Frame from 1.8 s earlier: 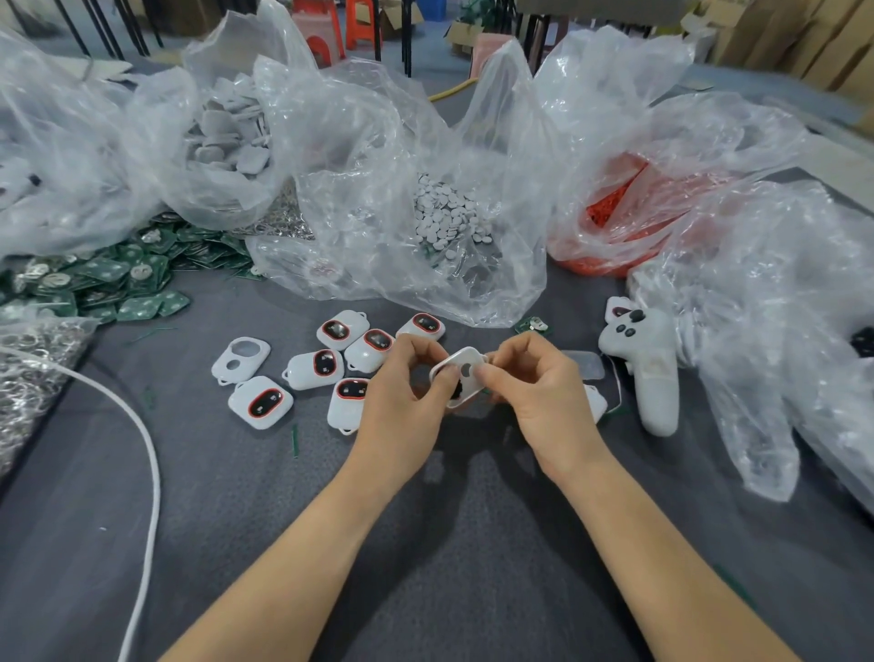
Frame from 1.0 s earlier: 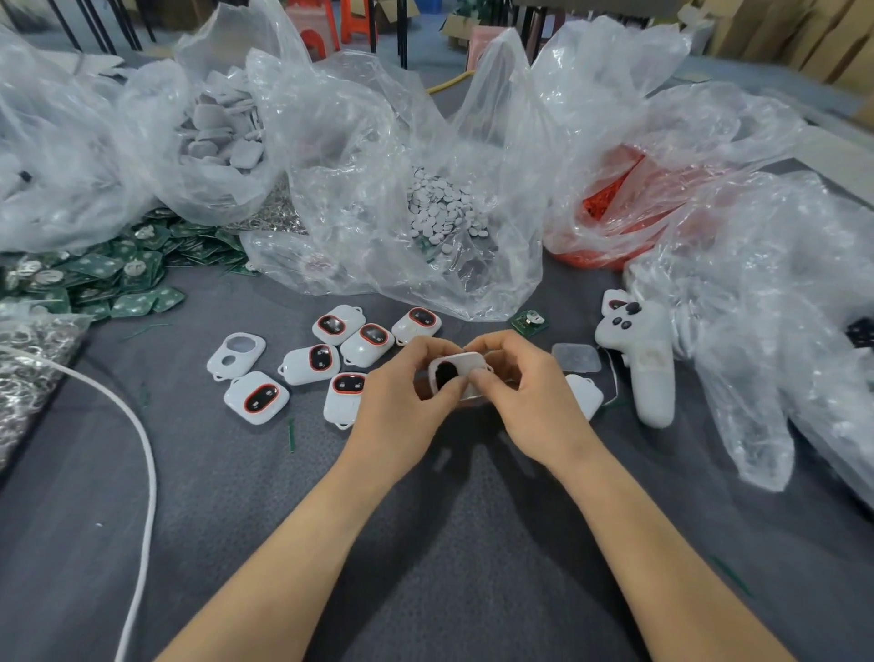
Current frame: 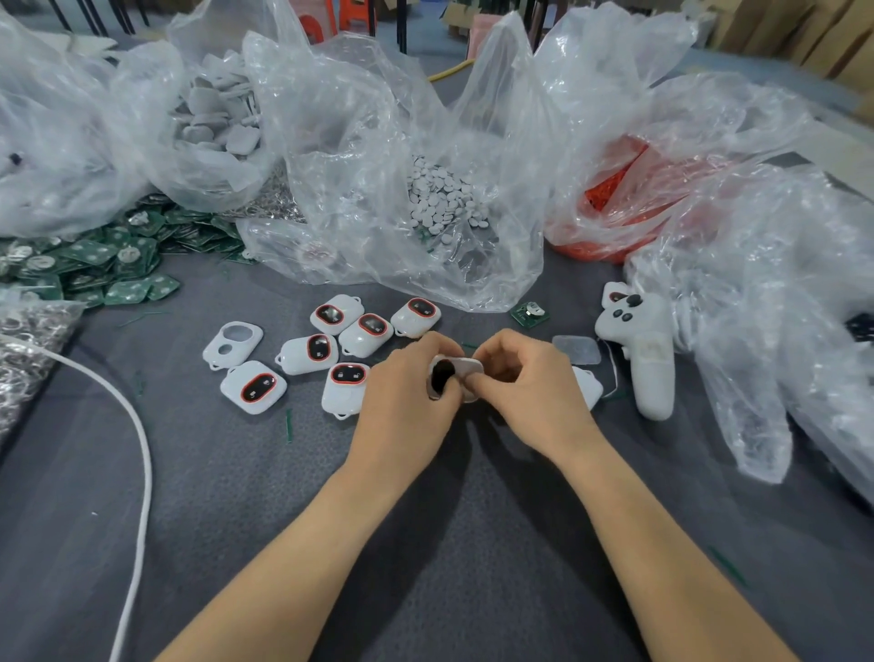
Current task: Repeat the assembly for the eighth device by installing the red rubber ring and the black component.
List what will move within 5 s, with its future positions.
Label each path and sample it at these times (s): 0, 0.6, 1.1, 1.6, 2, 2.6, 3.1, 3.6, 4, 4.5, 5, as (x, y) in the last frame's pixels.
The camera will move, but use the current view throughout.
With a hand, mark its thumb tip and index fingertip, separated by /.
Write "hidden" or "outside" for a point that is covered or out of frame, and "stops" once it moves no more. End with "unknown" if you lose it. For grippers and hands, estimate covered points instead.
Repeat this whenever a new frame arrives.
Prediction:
translucent white silicone pad: (578, 349) (519, 357) (469, 363) (464, 364) (450, 381) stops
left hand: (456, 379)/(465, 361) (420, 351)/(438, 325) (445, 343)/(459, 335) (418, 345)/(431, 338) (446, 404)/(437, 359) (446, 405)/(440, 360) (446, 404)/(440, 357) (438, 397)/(438, 359) (438, 397)/(445, 366) (437, 396)/(434, 376) (436, 394)/(433, 376)
right hand: (458, 370)/(468, 370) (554, 337)/(551, 339) (479, 339)/(480, 332) (481, 354)/(479, 348) (464, 367)/(458, 365) (463, 369)/(454, 371) (456, 375)/(449, 369) (451, 382)/(452, 377) (451, 383)/(450, 380) (475, 365)/(464, 360) (462, 376)/(459, 362)

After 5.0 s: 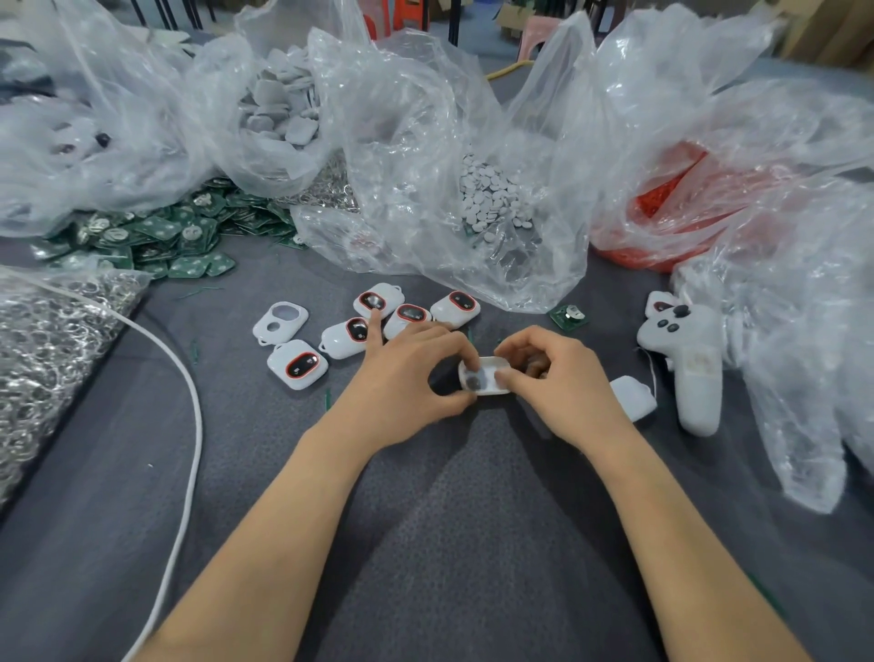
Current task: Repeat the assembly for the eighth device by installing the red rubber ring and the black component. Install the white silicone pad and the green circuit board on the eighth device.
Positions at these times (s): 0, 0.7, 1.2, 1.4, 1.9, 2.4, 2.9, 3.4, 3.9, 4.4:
green circuit board: hidden hidden hidden (449, 297) (490, 348) (531, 344) (511, 365) (499, 375) stops
left hand: (470, 387)/(469, 369) (326, 274)/(335, 255) (245, 236)/(255, 218) (428, 283)/(443, 280) (472, 331)/(480, 336) (457, 364)/(474, 326) (506, 404)/(488, 341) (508, 402)/(495, 343) (509, 401)/(493, 342) (508, 403)/(490, 334)
right hand: (497, 372)/(496, 358) (483, 356)/(491, 366) (502, 345)/(501, 352) (526, 319)/(510, 326) (491, 353)/(499, 345) (528, 344)/(528, 323) (517, 356)/(511, 337) (505, 361)/(496, 349) stops

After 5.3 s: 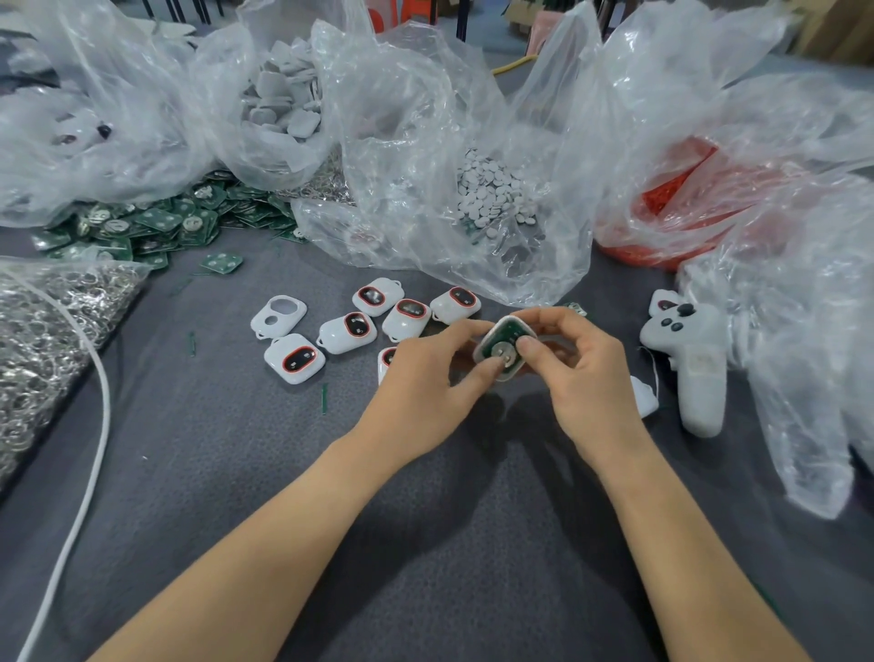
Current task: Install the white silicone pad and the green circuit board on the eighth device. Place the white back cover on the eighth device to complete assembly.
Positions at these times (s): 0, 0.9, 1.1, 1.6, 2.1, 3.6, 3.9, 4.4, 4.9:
white device front shell: (505, 348) (495, 352) (495, 355) (493, 360) (492, 365) (477, 376) stops
green circuit board: (507, 348) (495, 352) (495, 353) (493, 357) (492, 363) (477, 372) stops
left hand: (499, 359)/(504, 328) (484, 359)/(494, 358) (486, 363)/(493, 360) (491, 360)/(495, 356) (493, 363)/(503, 352) (299, 124)/(307, 137) (292, 130)/(302, 132) (289, 100)/(275, 142) (269, 115)/(275, 107)
right hand: (514, 340)/(510, 322) (500, 350)/(498, 332) (501, 353)/(500, 336) (497, 355)/(498, 338) (500, 361)/(495, 350) (483, 376)/(468, 356) (481, 373)/(469, 357) (480, 371)/(467, 361) (480, 373)/(466, 365)

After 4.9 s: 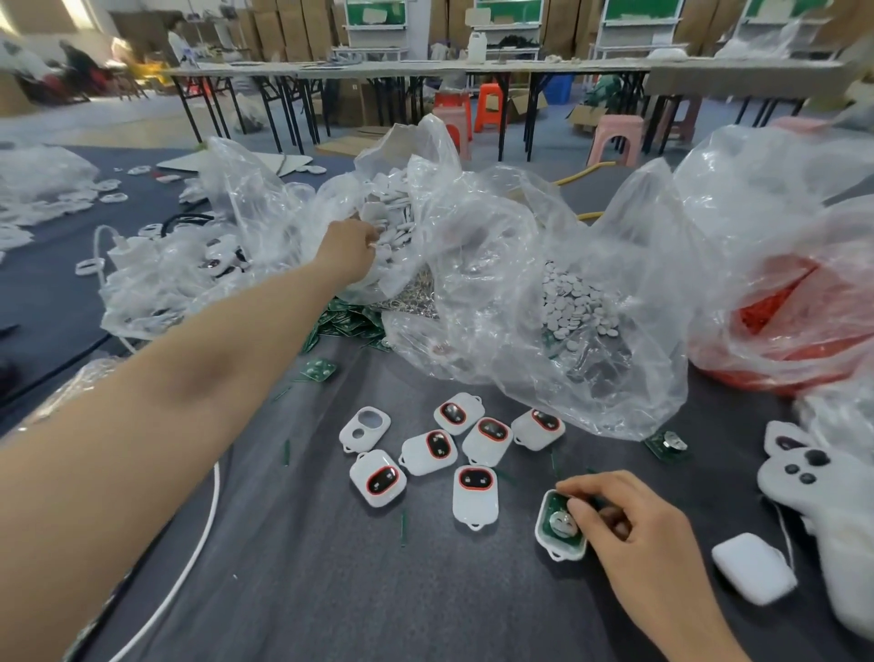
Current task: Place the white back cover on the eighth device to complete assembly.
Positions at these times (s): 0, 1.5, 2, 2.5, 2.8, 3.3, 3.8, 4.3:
white device front shell: (561, 525) (552, 550) (552, 550) (550, 547) (551, 540) (558, 539) (573, 530) (565, 520)
green circuit board: (561, 521) (551, 545) (551, 545) hidden hidden hidden hidden hidden
white back cover: (374, 216) (587, 486) (576, 510) (555, 536) (554, 531) (558, 528) (573, 516) (563, 505)
left hand: (369, 241)/(374, 233) (561, 480)/(545, 481) (532, 498)/(548, 442) (534, 547)/(551, 435) (550, 546)/(551, 479) (553, 536)/(551, 507) (560, 494)/(558, 505) (563, 495)/(557, 504)
right hand: (565, 511)/(552, 505) (569, 506)/(591, 447) (559, 536)/(568, 451) (539, 565)/(536, 505) (536, 567)/(542, 517) (551, 538)/(549, 512) (562, 522)/(575, 517) (577, 499)/(568, 487)

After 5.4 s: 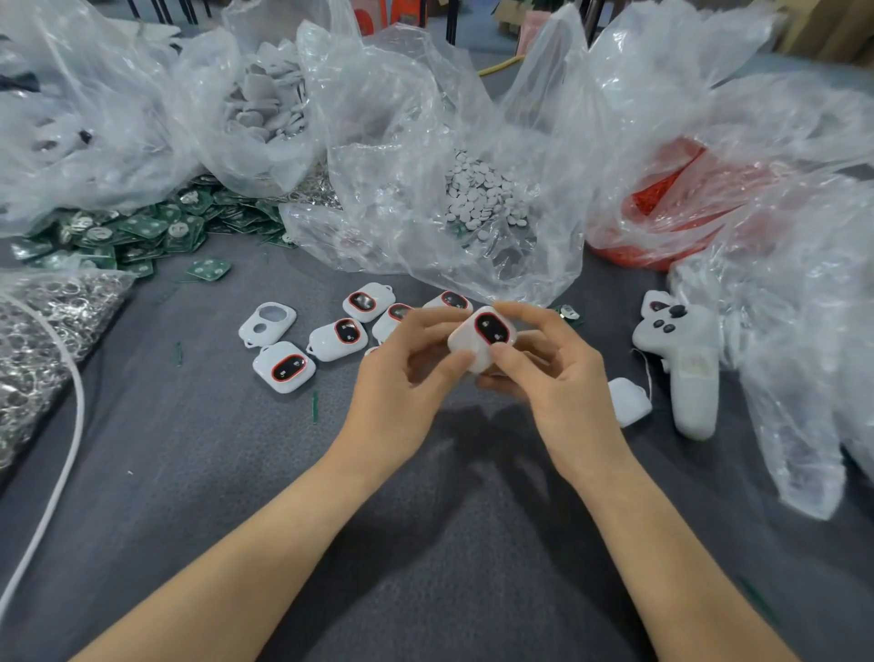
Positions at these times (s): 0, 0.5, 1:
white device front shell: (482, 338) (468, 351) (480, 360)
left hand: (473, 353)/(475, 318) (464, 366)/(472, 345) (478, 372)/(480, 352)
right hand: (488, 345)/(490, 308) (477, 356)/(472, 333) (489, 351)/(480, 350)

